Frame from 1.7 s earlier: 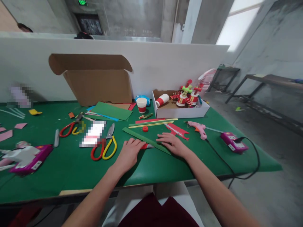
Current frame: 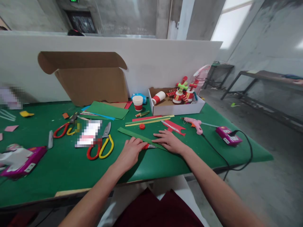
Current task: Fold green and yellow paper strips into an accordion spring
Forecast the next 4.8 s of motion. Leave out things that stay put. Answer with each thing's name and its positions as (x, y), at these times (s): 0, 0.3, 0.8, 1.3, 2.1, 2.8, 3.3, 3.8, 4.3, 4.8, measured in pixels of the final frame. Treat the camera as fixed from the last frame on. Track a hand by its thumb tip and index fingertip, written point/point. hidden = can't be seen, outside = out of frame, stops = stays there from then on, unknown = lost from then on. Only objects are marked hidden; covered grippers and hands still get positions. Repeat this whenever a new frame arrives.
red utility knife: (147, 146) (147, 147) (148, 147) (149, 149) (149, 149) (151, 150) (150, 151) (150, 151) (151, 153) (151, 155)
green paper strip: (143, 138) (143, 138) (143, 138) (143, 139) (143, 140) (143, 142) stops
left hand: (138, 148)/(147, 145) (140, 148)/(148, 146) (142, 149)/(150, 146) (141, 150)/(150, 148) (142, 150)/(151, 148) (143, 151)/(152, 150) (144, 152)/(150, 153) (143, 153)/(150, 153) (145, 153)/(151, 155) (143, 156)/(150, 156)
right hand: (159, 143)/(151, 142) (159, 143)/(152, 142) (162, 144)/(153, 142) (161, 143)/(153, 142) (166, 148)/(157, 144) stops

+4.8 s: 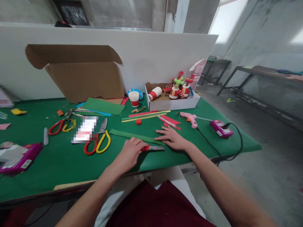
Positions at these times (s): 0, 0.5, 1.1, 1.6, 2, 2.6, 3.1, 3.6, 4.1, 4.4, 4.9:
red utility knife: (148, 148) (130, 105) (133, 112) (121, 113) (114, 117) stops
green paper strip: (141, 138) (140, 136) (140, 136) (137, 134) (136, 134) (137, 134) (142, 131) (145, 128) (140, 129) stops
left hand: (139, 150)/(147, 149) (130, 111)/(132, 105) (134, 116)/(135, 115) (117, 116)/(121, 114) (131, 119)/(135, 119) (134, 135)/(136, 130) (138, 133)/(137, 133) (139, 130)/(138, 131) (135, 128)/(137, 128) (136, 133)/(135, 130) (138, 128)/(137, 129)
right hand: (163, 141)/(155, 140) (145, 112)/(143, 113) (140, 120)/(140, 119) (138, 141)/(138, 131) (140, 137)/(139, 132) (140, 141)/(141, 133) (148, 133)/(150, 132) (158, 118)/(160, 122) (144, 125)/(143, 124) (146, 125)/(144, 125) (144, 128)/(146, 128)

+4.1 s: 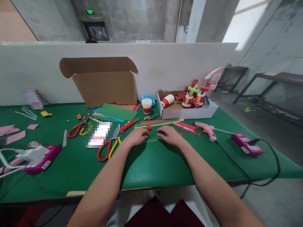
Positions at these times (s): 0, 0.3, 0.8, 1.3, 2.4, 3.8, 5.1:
green paper strip: (153, 139) (154, 140) (154, 138) (154, 116) (152, 122) (152, 154) (153, 148)
left hand: (147, 136)/(149, 137) (148, 142)/(146, 139) (150, 137)/(149, 138) (151, 123)/(148, 126) (143, 119)/(140, 122) (127, 150)/(132, 148) (145, 152)/(143, 156)
right hand: (157, 134)/(155, 133) (158, 134)/(156, 135) (156, 138)/(158, 138) (154, 126)/(151, 127) (165, 117)/(166, 123) (155, 156)/(151, 155) (157, 151)/(159, 154)

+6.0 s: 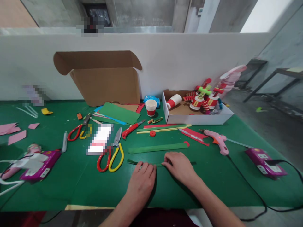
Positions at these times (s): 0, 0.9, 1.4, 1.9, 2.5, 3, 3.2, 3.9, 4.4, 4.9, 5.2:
left hand: (152, 171)/(155, 165) (151, 174)/(158, 165) (154, 176)/(163, 165) (155, 176)/(162, 166) (155, 176)/(162, 165) (155, 176)/(162, 165) (155, 176)/(162, 166) (155, 175)/(162, 165) (134, 167)/(143, 161) (135, 163)/(137, 166) (133, 160)/(134, 164)
right hand: (163, 163)/(166, 165) (186, 162)/(191, 167) (187, 159)/(194, 167) (189, 158)/(194, 165) (165, 192)/(163, 169) (163, 193)/(162, 167) (164, 195)/(162, 168) (183, 185)/(176, 163) (146, 159)/(143, 158) (147, 166)/(147, 167) (146, 162)/(148, 165)

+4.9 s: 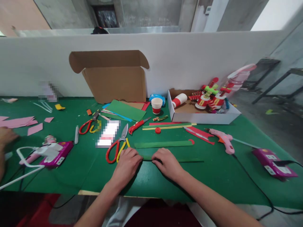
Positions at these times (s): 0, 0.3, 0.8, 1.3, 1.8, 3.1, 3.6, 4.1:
left hand: (141, 157)/(142, 161) (139, 154)/(140, 158) (139, 154)/(137, 157) (139, 154)/(137, 157) (139, 153)/(137, 157) (133, 166)/(142, 158) (144, 169)/(144, 158) (141, 167)/(144, 159)
right hand: (152, 160)/(152, 162) (151, 157)/(153, 160) (151, 156)/(154, 159) (153, 156)/(153, 157) (152, 159)/(143, 157) (151, 160)/(142, 160) (151, 160)/(142, 159) (141, 195)/(143, 163)

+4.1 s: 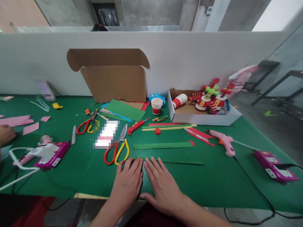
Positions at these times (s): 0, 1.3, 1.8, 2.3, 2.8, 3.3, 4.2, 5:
green paper strip: (166, 161) (164, 161) (162, 128) (175, 117) (175, 120) (169, 127) (160, 137) (158, 142)
left hand: (140, 170)/(143, 161) (146, 160)/(144, 159) (149, 138)/(148, 140) (161, 135)/(158, 137) (164, 136)/(159, 135) (162, 140)/(156, 144) (164, 139)/(159, 145) (164, 139)/(159, 146)
right hand: (140, 199)/(142, 165) (173, 165)/(169, 156) (164, 129)/(163, 123) (164, 127)/(161, 130) (161, 129)/(162, 136) (165, 129)/(163, 132) (162, 129)/(161, 134) (162, 130)/(164, 136)

